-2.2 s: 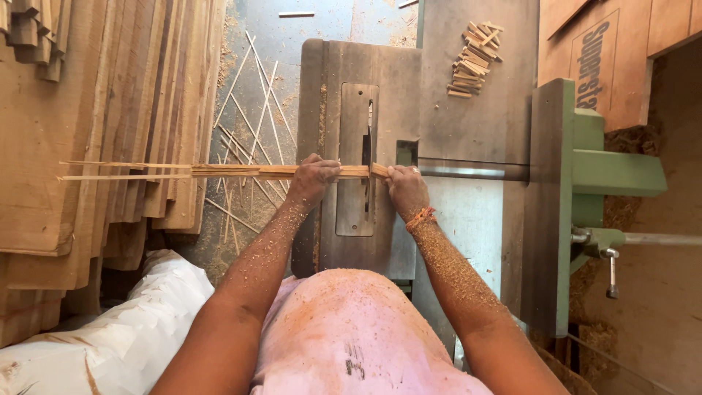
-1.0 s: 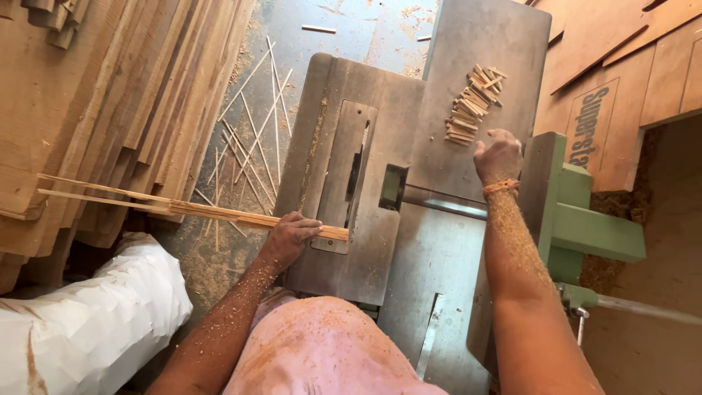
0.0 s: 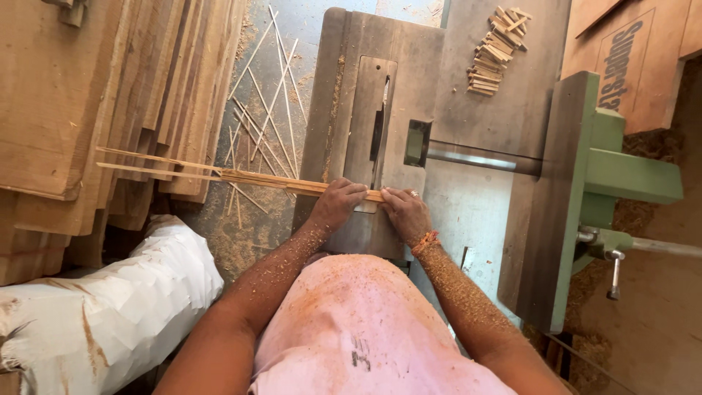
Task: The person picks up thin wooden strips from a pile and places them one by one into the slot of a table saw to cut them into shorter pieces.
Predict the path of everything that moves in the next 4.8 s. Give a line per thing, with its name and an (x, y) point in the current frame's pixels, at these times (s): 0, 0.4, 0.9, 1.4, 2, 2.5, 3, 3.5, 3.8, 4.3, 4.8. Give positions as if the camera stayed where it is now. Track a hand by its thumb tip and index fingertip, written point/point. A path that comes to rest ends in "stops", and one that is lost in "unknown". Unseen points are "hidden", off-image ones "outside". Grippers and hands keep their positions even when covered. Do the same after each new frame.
bundle of long thin wooden strips: (247, 178) (249, 180) (249, 180) (248, 179) (251, 181) (263, 160) (262, 154) (262, 151) (262, 144) (262, 136) (253, 134)
left hand: (359, 201)/(366, 194) (361, 201)/(366, 194) (362, 208)/(366, 195) (356, 203)/(365, 194) (351, 201)/(357, 191) (350, 183)/(358, 176) (352, 178)/(359, 171) (352, 175)/(359, 164) (352, 168)/(359, 158) (353, 157)/(361, 149) (354, 152)/(360, 144)
right hand: (382, 205)/(382, 191) (388, 208)/(387, 205) (385, 207)/(389, 208) (383, 208)/(388, 194) (384, 207)/(386, 194) (391, 192)/(394, 179) (392, 187)/(396, 173) (393, 181)/(396, 168) (393, 176)/(396, 163) (396, 166)/(397, 155) (395, 161)/(400, 149)

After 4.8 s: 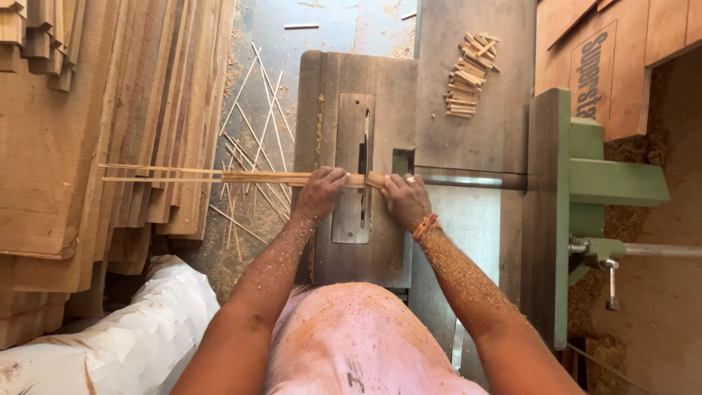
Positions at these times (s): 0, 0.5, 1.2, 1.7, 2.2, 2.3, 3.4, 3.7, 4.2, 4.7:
bundle of long thin wooden strips: (241, 177) (236, 217) (255, 228) (252, 233) (256, 229) (256, 230) (263, 191) (263, 184) (263, 174) (246, 192)
bunch of short wooden pieces: (376, 180) (461, 101) hidden hidden hidden hidden hidden hidden hidden hidden
left hand: (341, 184)/(347, 176) (336, 227)/(347, 216) (354, 249)/(363, 237) (358, 252)/(365, 239) (323, 245)/(333, 241) (327, 242)/(335, 238) (338, 203)/(342, 203) (339, 197)/(343, 197) (339, 186)/(344, 186) (334, 196)/(339, 199)
right hand: (383, 189)/(387, 177) (460, 114)/(468, 115) (404, 234)/(403, 223) (373, 251)/(374, 240) (376, 251)/(376, 236) (377, 246)/(378, 232) (381, 210)/(383, 197) (383, 204)/(384, 192) (384, 193)/(384, 184) (391, 210)/(397, 209)

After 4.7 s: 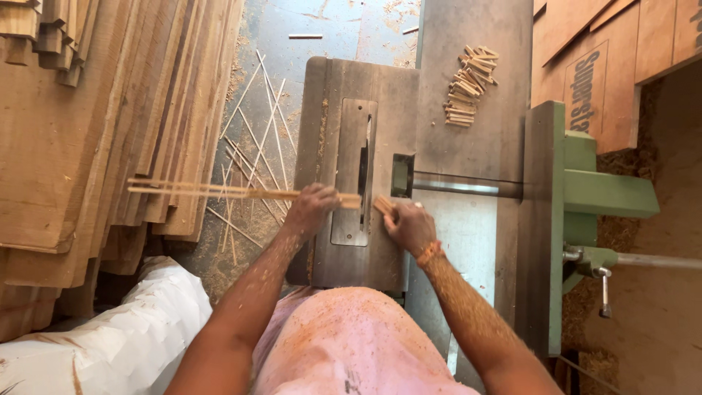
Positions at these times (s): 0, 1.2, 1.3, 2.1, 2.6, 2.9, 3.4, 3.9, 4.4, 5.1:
bundle of long thin wooden strips: (248, 193) (263, 238) (266, 241) (270, 237) (278, 212) (280, 197) (280, 192) (279, 182) (266, 185) (267, 236)
bunch of short wooden pieces: hidden hidden hidden hidden hidden hidden hidden hidden (379, 191) (491, 98)
left hand: (334, 200)/(339, 203) (348, 257)/(356, 251) (352, 258)/(360, 252) (334, 256)/(338, 233) (347, 228)/(348, 218) (347, 215)/(350, 204) (348, 206)/(352, 197) (349, 195)/(353, 187) (346, 198)/(352, 193) (343, 251)/(353, 239)
right hand: (389, 215)/(396, 214) (422, 239)/(425, 233) (403, 257)/(404, 247) (371, 255)/(373, 245) (376, 230)/(378, 220) (378, 219)/(380, 208) (378, 211)/(380, 201) (378, 201)/(380, 191) (385, 196)/(390, 192) (480, 103)/(493, 93)

